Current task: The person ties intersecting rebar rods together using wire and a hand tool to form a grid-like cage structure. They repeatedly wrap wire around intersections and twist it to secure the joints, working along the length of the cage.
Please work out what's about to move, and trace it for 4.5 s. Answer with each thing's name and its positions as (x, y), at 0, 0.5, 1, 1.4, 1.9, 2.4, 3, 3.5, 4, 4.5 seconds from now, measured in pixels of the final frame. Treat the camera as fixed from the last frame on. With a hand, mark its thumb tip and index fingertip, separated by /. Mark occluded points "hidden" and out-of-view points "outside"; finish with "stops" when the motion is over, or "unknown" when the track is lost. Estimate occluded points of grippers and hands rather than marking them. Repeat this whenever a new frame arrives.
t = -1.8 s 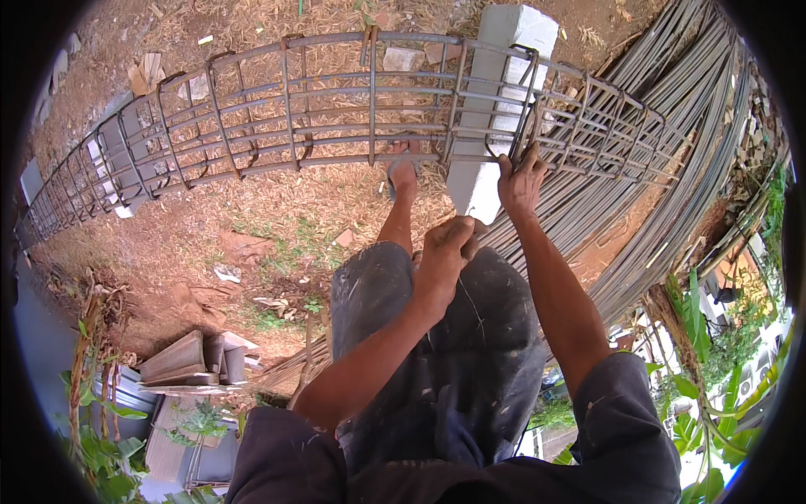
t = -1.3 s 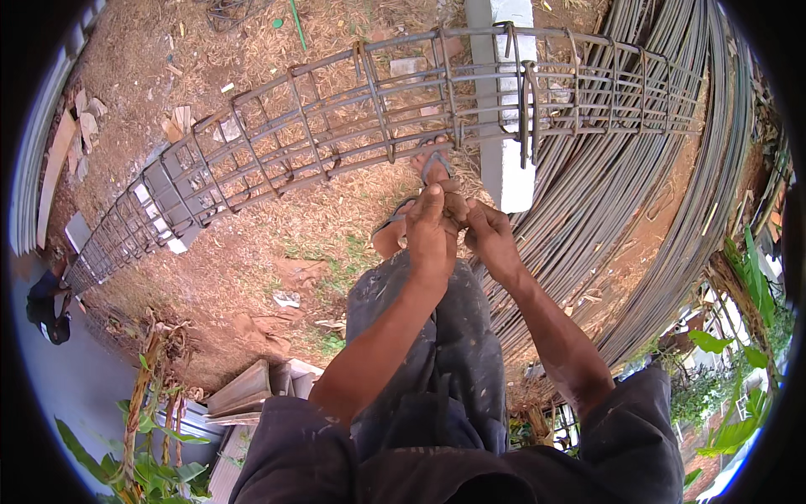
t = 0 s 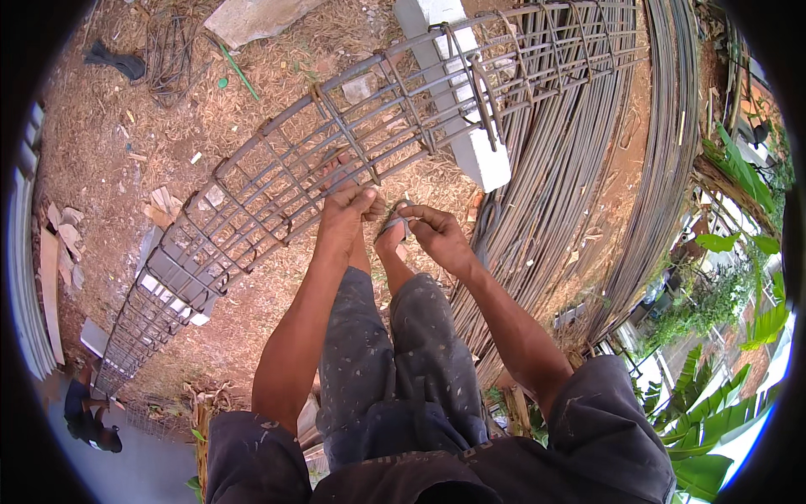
steel tying pincers: (485, 98) (485, 98) (485, 98) (485, 98) (485, 98) (476, 86) (500, 92) stops
thin tie wire: (388, 208) (381, 195) (393, 197) (402, 184) (422, 170) hidden hidden (383, 163) (388, 170) (397, 176)
left hand: (370, 187)/(379, 193) (363, 183)/(368, 191) (379, 187)/(380, 191) (354, 185)/(351, 179) (349, 159)/(344, 154) (383, 173)/(378, 167) (340, 176)/(336, 166) (337, 158)/(334, 157) (343, 159)/(339, 154) (338, 161)/(340, 155)
right hand: (414, 226)/(400, 216) (403, 208)/(394, 202) (415, 206)/(407, 200) (427, 187)/(418, 181) (430, 169)/(428, 162) (470, 137)/(465, 129) (453, 164)/(448, 158) (387, 163)/(381, 160) (391, 172)/(383, 168) (402, 180)/(396, 174)

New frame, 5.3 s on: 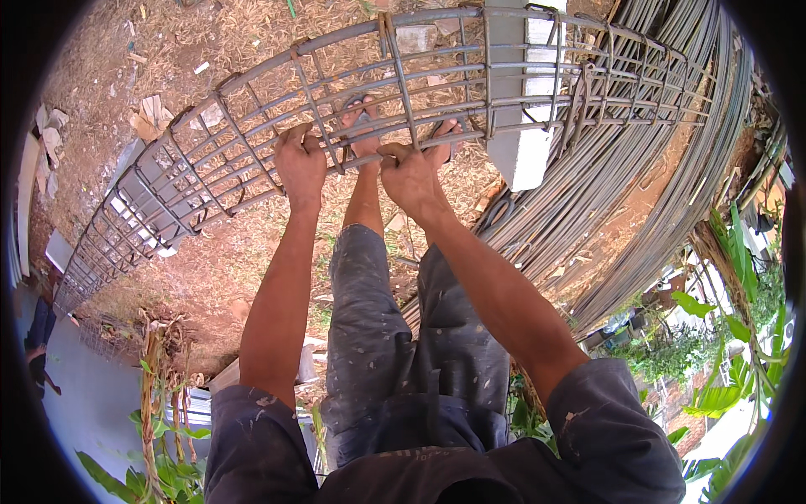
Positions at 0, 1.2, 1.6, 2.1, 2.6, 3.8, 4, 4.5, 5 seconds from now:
steel tying pincers: (578, 107) (578, 107) (578, 107) (578, 107) (578, 107) (586, 86) (593, 92) (408, 157) (395, 144)
thin tie wire: (382, 159) (361, 142) (355, 143) (353, 147) (345, 152) (358, 162) (374, 176) (359, 146) (372, 137)
left hand: (310, 134)/(310, 122) (339, 128)/(337, 125) (339, 141)/(334, 133) (345, 144)/(341, 135) (345, 160)/(347, 138) (339, 146)/(346, 141) (344, 139)/(348, 137) (355, 141)/(359, 138) (373, 144)/(381, 138)
right hand: (390, 156)/(383, 150) (363, 141)/(362, 139) (362, 144)/(362, 145) (356, 149)/(353, 146) (348, 163)/(345, 160) (575, 92)/(594, 89) (582, 95)/(594, 84) (415, 172)/(398, 135) (418, 175)/(396, 126)

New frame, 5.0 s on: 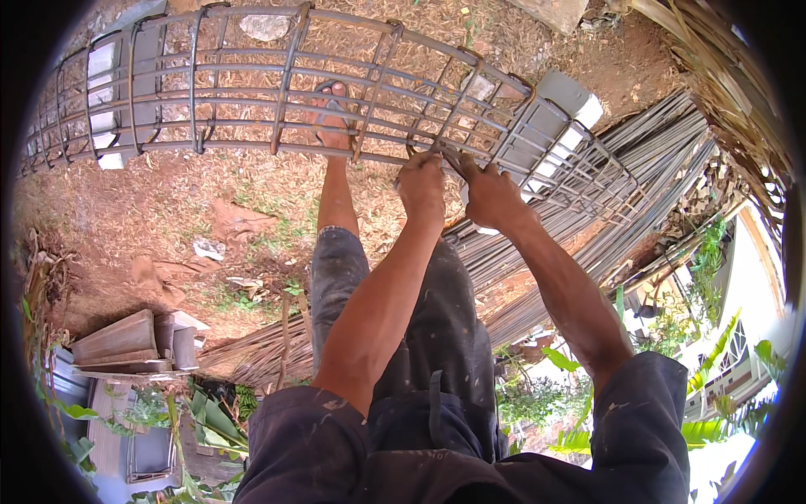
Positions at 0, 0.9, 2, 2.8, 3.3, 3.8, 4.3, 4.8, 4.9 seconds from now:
steel tying pincers: (461, 168) (470, 167) (489, 184) (474, 184) (446, 189) (463, 206) (464, 196) (477, 193) (484, 190)
thin tie wire: (435, 150) (440, 146) (433, 150) (423, 147) (415, 144) (438, 144) (422, 148) (435, 150) (433, 147)
left hand: (435, 157)/(439, 154) (336, 151)/(339, 108) (302, 147)/(320, 104) (303, 151)/(315, 106) (302, 148)/(315, 106) (456, 160)/(453, 168) (446, 170)/(439, 170) (446, 155)/(455, 164) (454, 155)/(464, 162)
right hand: (477, 201)/(470, 155) (488, 188)/(484, 158) (459, 190)/(471, 214) (439, 200)/(450, 224) (414, 201)/(417, 224) (464, 180)/(420, 216) (436, 241)/(460, 222) (452, 231)/(457, 238) (473, 229)/(488, 218)

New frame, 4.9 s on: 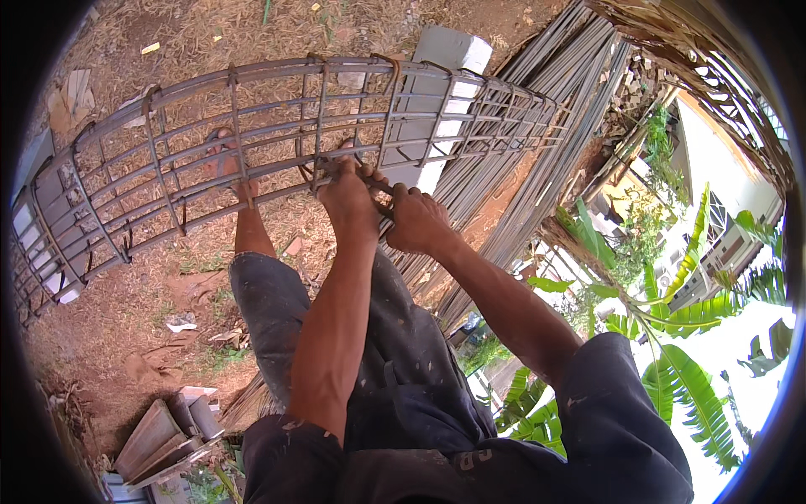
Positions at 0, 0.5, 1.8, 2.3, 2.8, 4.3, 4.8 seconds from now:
steel tying pincers: (374, 190) (355, 214) (387, 209) (422, 145) (426, 155) (426, 155) (421, 142)
left hand: (345, 158)/(358, 161) (349, 159)/(340, 170) (340, 168)/(342, 179) (385, 210)/(390, 209) (318, 207)/(346, 223) (266, 137)/(265, 117) (283, 130)/(271, 109)
right hand: (387, 222)/(399, 205) (358, 255)/(354, 256) (380, 236)/(368, 233) (396, 170)/(418, 147) (360, 234)/(349, 229) (359, 197)/(350, 183) (393, 158)/(402, 150)

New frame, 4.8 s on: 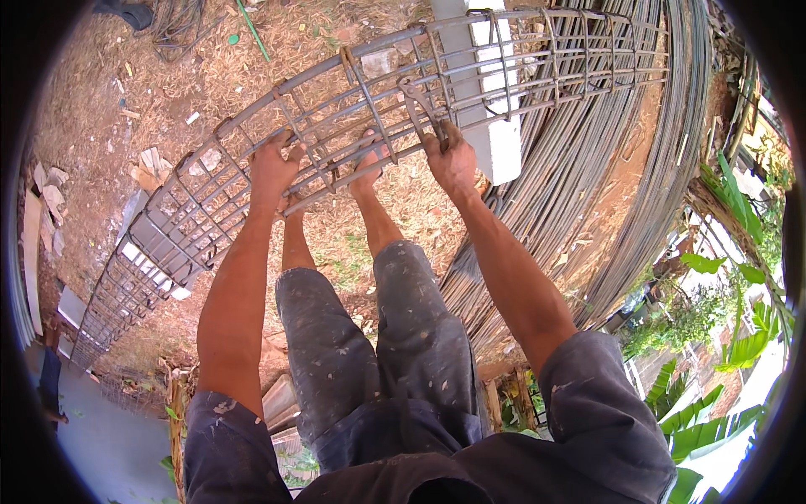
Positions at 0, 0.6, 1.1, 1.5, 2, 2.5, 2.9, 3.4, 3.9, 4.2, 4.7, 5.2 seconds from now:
steel tying pincers: (423, 113) (441, 123) (430, 126) (422, 127) stops
left hand: (300, 146)/(288, 131) (302, 140)/(292, 130) (305, 140)/(298, 131) (307, 139)/(302, 131) (296, 137)/(297, 127) (305, 123)/(303, 119) (301, 126)/(300, 125) (295, 140)/(297, 129) (297, 136)/(291, 129) (299, 136)/(294, 130) (328, 128)/(329, 119) (350, 189)/(350, 182)
right hand: (425, 137)/(442, 125) (427, 154)/(447, 148) (442, 145)/(452, 137) (399, 155)/(392, 136) (351, 154)/(350, 144) (333, 142)/(328, 134) (324, 143)/(322, 140) (337, 136)/(336, 137) (357, 141)/(356, 136) (383, 156)/(378, 142) (415, 133)/(413, 123) (416, 139)/(414, 125)

